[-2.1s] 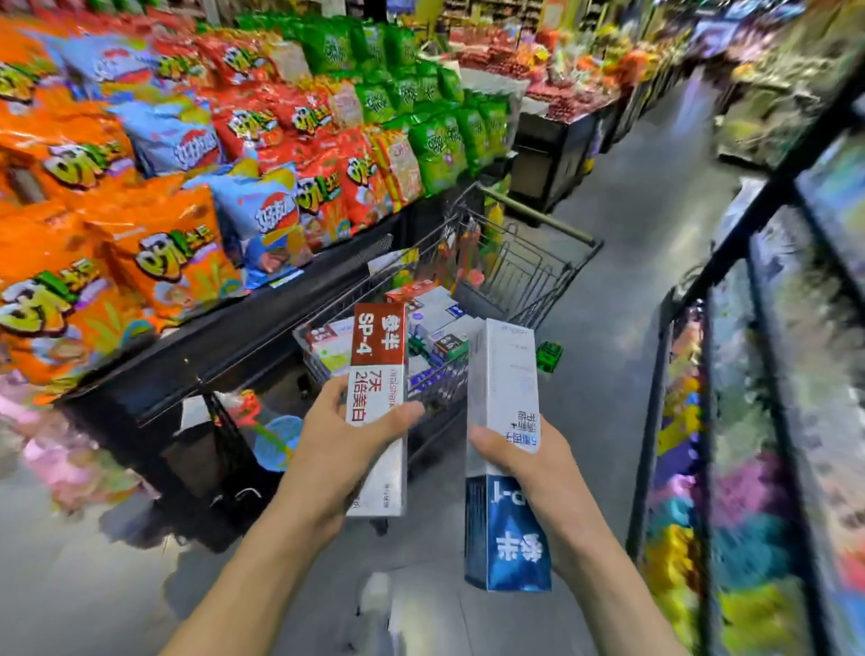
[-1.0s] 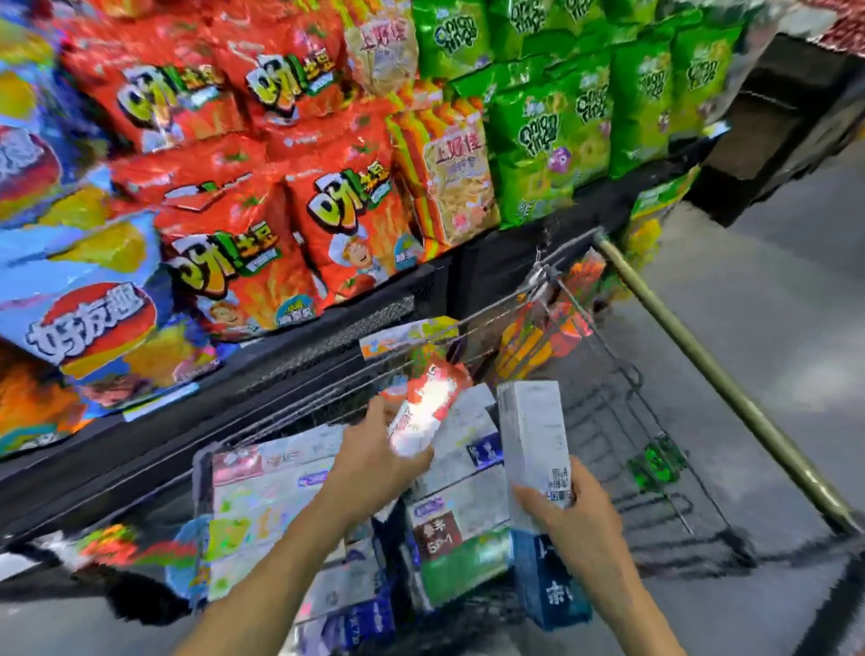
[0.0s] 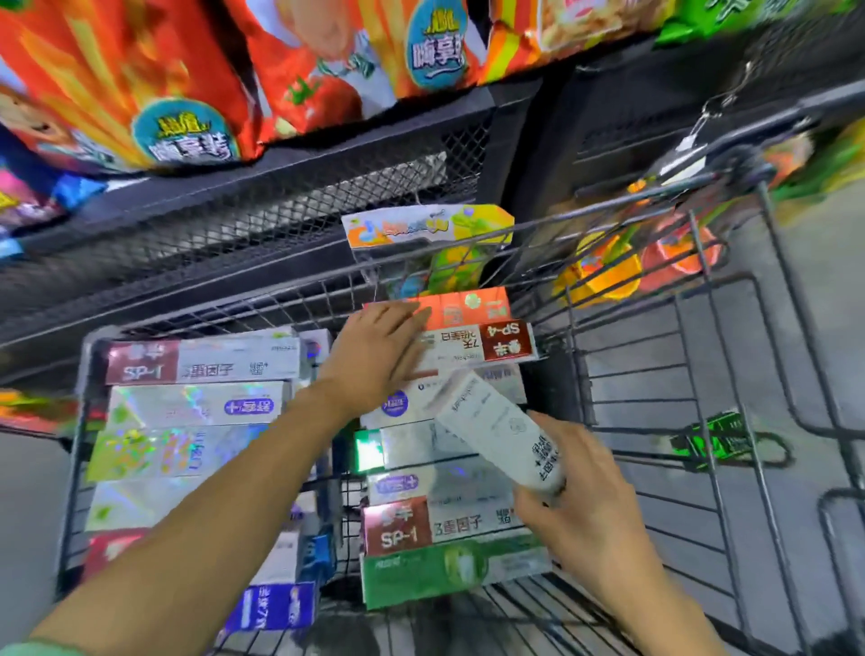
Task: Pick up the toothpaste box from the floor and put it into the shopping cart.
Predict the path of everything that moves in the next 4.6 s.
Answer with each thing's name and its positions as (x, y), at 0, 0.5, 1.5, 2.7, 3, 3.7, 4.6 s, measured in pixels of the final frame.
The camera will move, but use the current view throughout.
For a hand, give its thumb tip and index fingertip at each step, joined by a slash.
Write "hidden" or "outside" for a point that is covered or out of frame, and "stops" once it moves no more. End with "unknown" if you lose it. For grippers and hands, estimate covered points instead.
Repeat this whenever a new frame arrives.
silver and blue SP-1 toothpaste box: (520, 446) (461, 393) hidden hidden hidden hidden hidden
left hand: (424, 342)/(422, 315) (336, 389)/(333, 360) unknown
right hand: (510, 492)/(514, 415) (470, 432)/(447, 369) unknown

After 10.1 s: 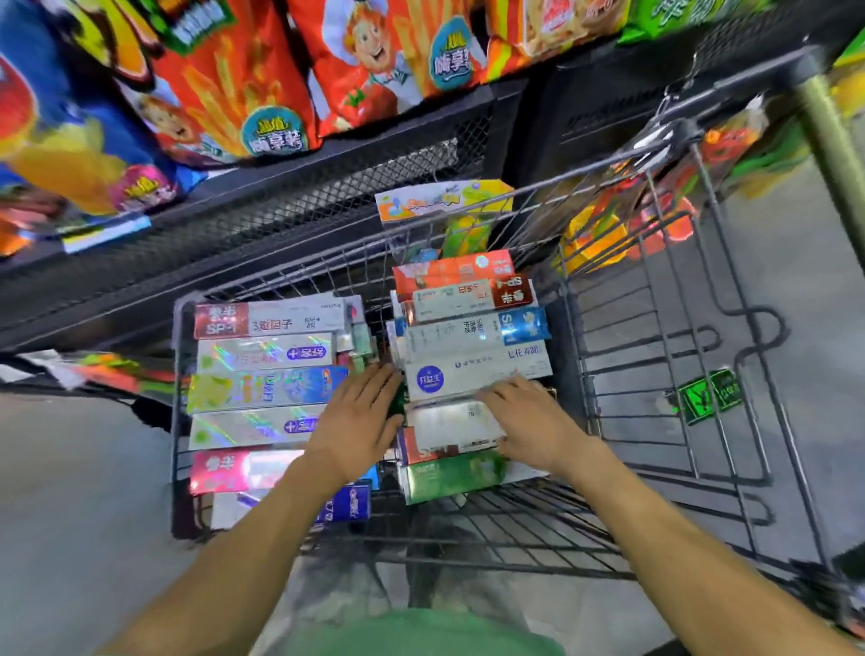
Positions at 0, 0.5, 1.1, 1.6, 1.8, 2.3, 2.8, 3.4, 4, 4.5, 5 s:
left hand: (399, 414)/(392, 378) (397, 417)/(390, 375) outside outside outside outside outside outside outside outside outside
right hand: (503, 443)/(479, 394) (489, 434)/(484, 393) outside outside outside outside outside outside outside outside outside

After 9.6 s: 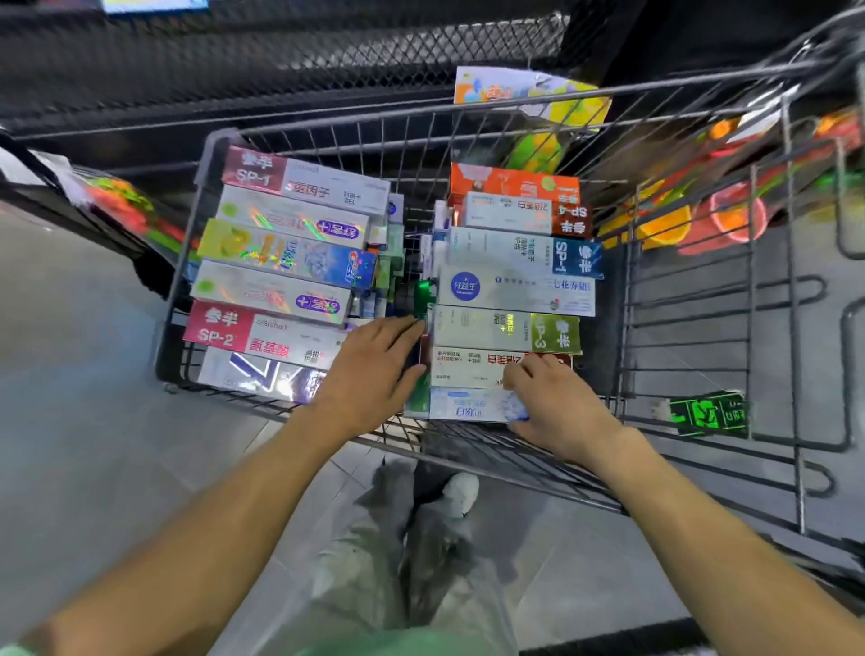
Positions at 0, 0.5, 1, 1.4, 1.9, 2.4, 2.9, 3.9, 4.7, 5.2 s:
light blue Crest toothpaste box: (497, 406) (473, 418) hidden hidden hidden hidden hidden hidden hidden hidden
left hand: (418, 365)/(413, 328) (375, 376)/(360, 332) outside outside outside outside outside outside outside outside
right hand: (512, 418)/(509, 383) (475, 404)/(483, 358) outside outside outside outside outside outside outside outside

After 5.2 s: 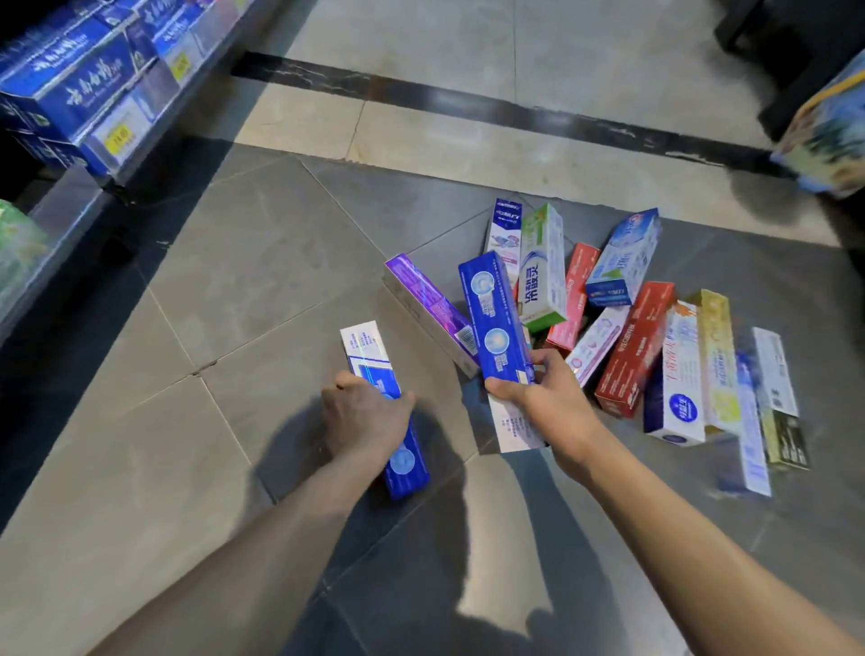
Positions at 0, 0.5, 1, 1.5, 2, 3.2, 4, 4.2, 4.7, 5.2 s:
dark blue and white toothpaste box: (384, 408) (366, 309) hidden hidden hidden hidden hidden hidden hidden hidden
dark blue and white toothpaste box: (500, 352) (567, 294) hidden hidden hidden hidden hidden hidden hidden hidden
left hand: (412, 391)/(358, 392) (427, 310)/(374, 306) unknown
right hand: (483, 383)/(516, 365) (534, 335)/(560, 324) unknown

